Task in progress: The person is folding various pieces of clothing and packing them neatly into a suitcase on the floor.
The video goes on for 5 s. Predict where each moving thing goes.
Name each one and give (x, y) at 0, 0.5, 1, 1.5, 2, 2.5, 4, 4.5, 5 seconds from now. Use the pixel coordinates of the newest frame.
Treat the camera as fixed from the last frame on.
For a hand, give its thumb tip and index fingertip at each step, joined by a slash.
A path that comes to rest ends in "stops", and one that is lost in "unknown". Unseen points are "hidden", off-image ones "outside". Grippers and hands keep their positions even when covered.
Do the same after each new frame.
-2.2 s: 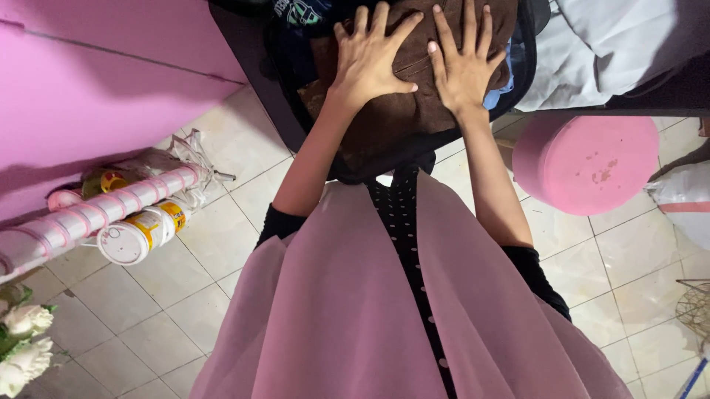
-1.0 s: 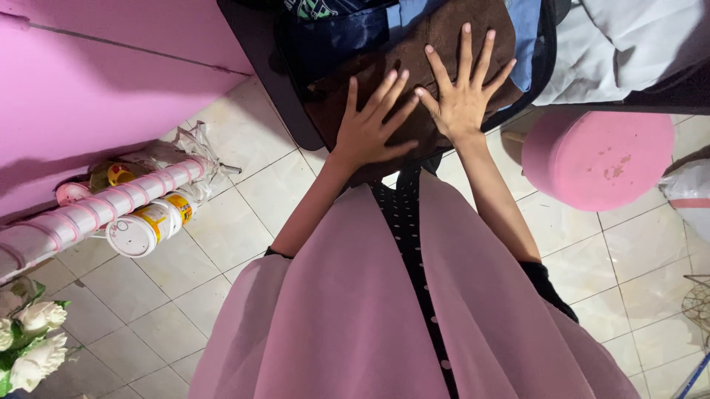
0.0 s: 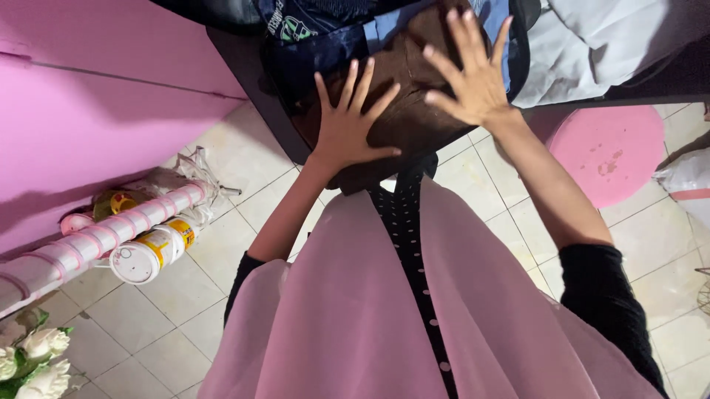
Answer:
folded brown garment: (402, 105) (405, 114) (418, 96) stops
left hand: (403, 155)/(398, 86) (423, 106)/(412, 30) (453, 87)/(446, 29) outside outside outside (653, 32)/outside (662, 37)/outside (678, 62)/outside
right hand: (424, 98)/(423, 48) (419, 45)/outside (449, 69)/(480, 19) outside outside outside (666, 40)/outside outside outside

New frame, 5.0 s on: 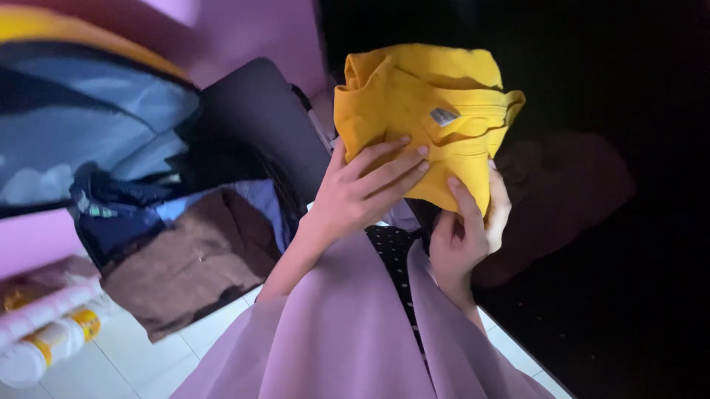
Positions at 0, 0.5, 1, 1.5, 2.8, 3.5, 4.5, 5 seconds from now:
folded yellow T-shirt: (422, 124) (362, 161) (252, 221) (153, 280) (169, 200) (164, 204) (188, 265) (188, 265)
mauve garment: (555, 199) (555, 199) (555, 199) (555, 199) (555, 199) (555, 199) (594, 164) (586, 165)
left hand: (398, 189)/(425, 163) (362, 229)/(376, 196) (281, 280)/(273, 255) (192, 326)/(174, 310) (172, 210)/(138, 194) (160, 216)/(117, 201) (508, 206)/(540, 183) (493, 211)/(517, 184)
right hand: (457, 195)/(451, 177) (417, 209)/(409, 199) (329, 247)/(309, 242) (245, 292)/(210, 292) (190, 214)/(178, 191) (195, 225)/(179, 201) (505, 212)/(544, 185) (508, 215)/(537, 186)

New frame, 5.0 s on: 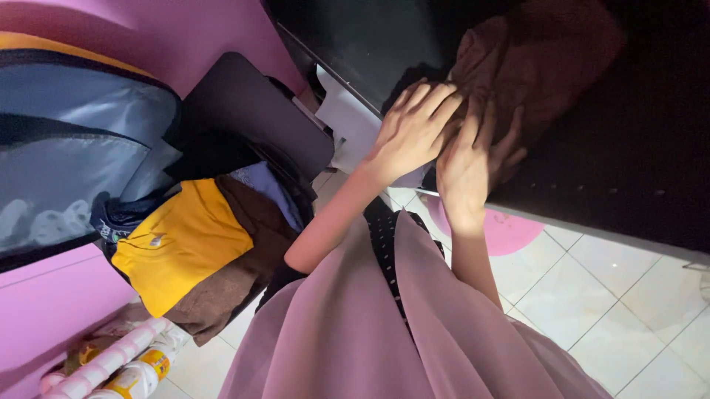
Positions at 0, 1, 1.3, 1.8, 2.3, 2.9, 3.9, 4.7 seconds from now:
mauve garment: (527, 72) (428, 66) (446, 64) (429, 77) (295, 135) (192, 265) (171, 267) (175, 274)
left hand: (444, 128)/(457, 95) (394, 68)/(399, 20) (419, 66)/(419, 31) (400, 92)/(405, 62) (246, 176)/(215, 160) (148, 306)/(103, 303) (129, 306)/(88, 302) (118, 328)/(69, 305)
right hand: (457, 127)/(475, 93) (428, 89)/(449, 47) (441, 89)/(448, 56) (437, 98)/(441, 73) (297, 160)/(281, 141) (217, 291)/(188, 277) (158, 316)/(128, 284) (176, 324)/(156, 283)

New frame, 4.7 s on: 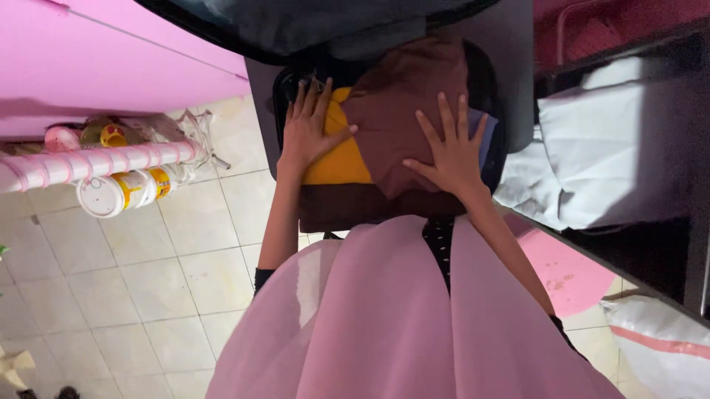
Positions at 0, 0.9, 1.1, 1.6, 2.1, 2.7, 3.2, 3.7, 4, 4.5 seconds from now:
mauve garment: (408, 116) (363, 89) (348, 85) (319, 157) stops
white garment: (599, 150) (599, 150) (599, 150) (599, 150) (599, 150) (599, 150) (497, 140) (501, 134) (514, 134) (486, 161)
left hand: (358, 131)/(328, 77) (330, 115)/(316, 65) (320, 119)/(307, 72) (296, 155)/(290, 116) (454, 179)/(508, 164) (471, 145)/(543, 120) unknown
right hand: (404, 164)/(419, 112) (319, 128)/(335, 86) (312, 135)/(329, 94) (307, 169)/(326, 132) (462, 189)/(504, 181) (479, 165)/(533, 160) (504, 165)/(550, 151) (518, 169)/(551, 156) (508, 173)/(539, 167) (488, 210)/(516, 201)

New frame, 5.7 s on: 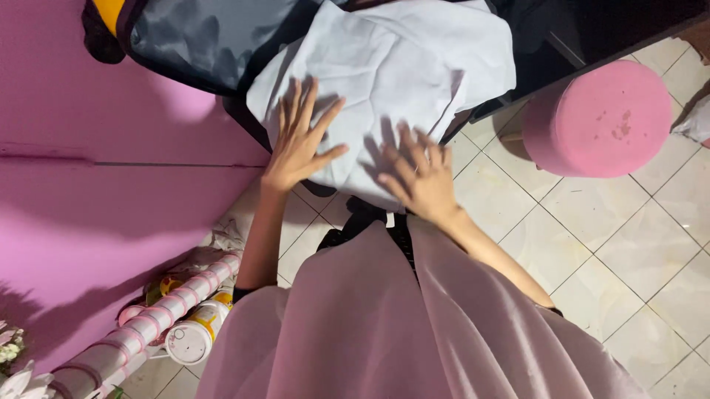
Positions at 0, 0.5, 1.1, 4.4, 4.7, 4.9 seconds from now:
white garment: (383, 89) (375, 72) (370, 60) hidden (361, 109) (358, 110)
left hand: (350, 156)/(344, 102) (366, 76)/(344, 25) (341, 46)/(333, 33) unknown
right hand: (379, 177)/(383, 144) (375, 97)/(385, 58) (390, 84)/(401, 50) unknown

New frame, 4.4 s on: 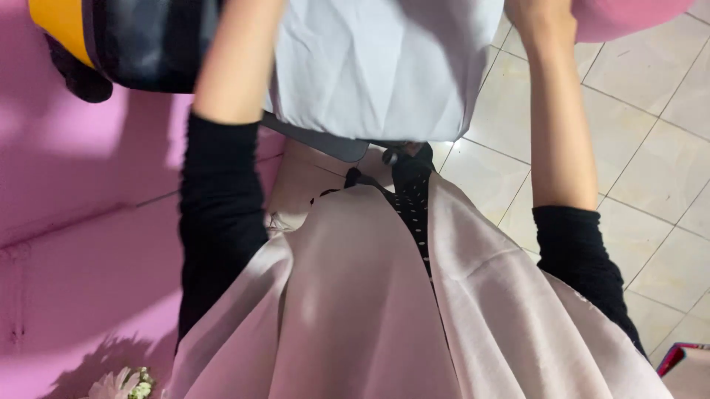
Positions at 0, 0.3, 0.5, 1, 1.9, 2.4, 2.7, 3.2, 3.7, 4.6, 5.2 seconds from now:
white garment: hidden (379, 58) (374, 59) (372, 82) (368, 91) (380, 104) outside outside outside outside hidden

